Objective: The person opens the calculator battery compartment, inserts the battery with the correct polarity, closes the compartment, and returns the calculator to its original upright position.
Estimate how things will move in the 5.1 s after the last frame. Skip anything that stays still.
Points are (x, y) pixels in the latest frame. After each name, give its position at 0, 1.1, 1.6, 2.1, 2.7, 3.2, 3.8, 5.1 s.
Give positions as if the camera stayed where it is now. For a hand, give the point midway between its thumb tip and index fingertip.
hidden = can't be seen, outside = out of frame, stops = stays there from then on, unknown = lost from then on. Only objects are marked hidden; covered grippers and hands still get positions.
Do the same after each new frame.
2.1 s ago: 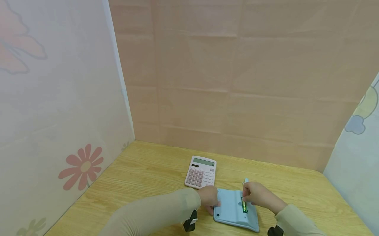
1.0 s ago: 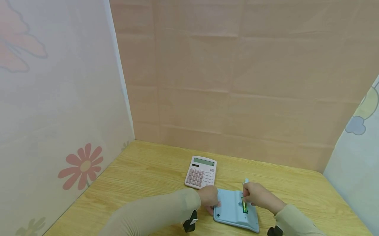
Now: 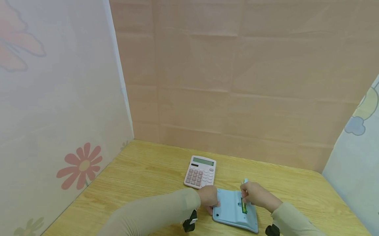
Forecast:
right hand: (249, 203) (249, 202) (249, 202) (249, 202) (249, 203) (249, 202) (249, 202) (250, 184)

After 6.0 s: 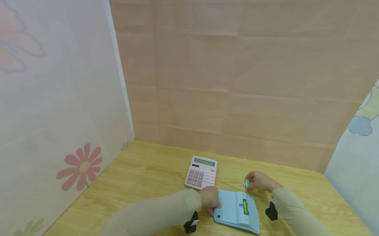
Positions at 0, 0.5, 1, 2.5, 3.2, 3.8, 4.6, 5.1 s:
light blue battery cover: (247, 183) (249, 183) (253, 180) (249, 204) (247, 205) stops
right hand: (250, 187) (253, 186) (256, 184) (249, 208) stops

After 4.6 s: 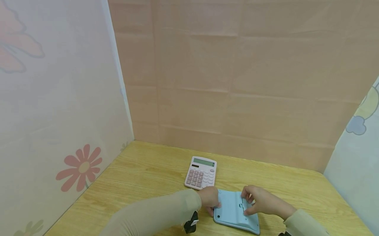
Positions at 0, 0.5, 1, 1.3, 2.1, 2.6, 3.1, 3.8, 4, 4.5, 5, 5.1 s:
right hand: (248, 210) (247, 209) (247, 203) (248, 203) (254, 199) (254, 202) (252, 206) (252, 206) (250, 208) (250, 207) stops

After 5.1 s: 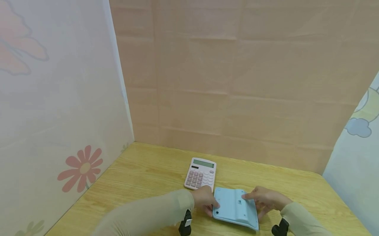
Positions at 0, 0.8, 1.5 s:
light blue calculator: (236, 207) (235, 202) (236, 196)
light blue battery cover: (244, 204) (242, 198) (245, 195)
left hand: (220, 209) (218, 206) (221, 202)
right hand: (249, 205) (253, 197) (256, 191)

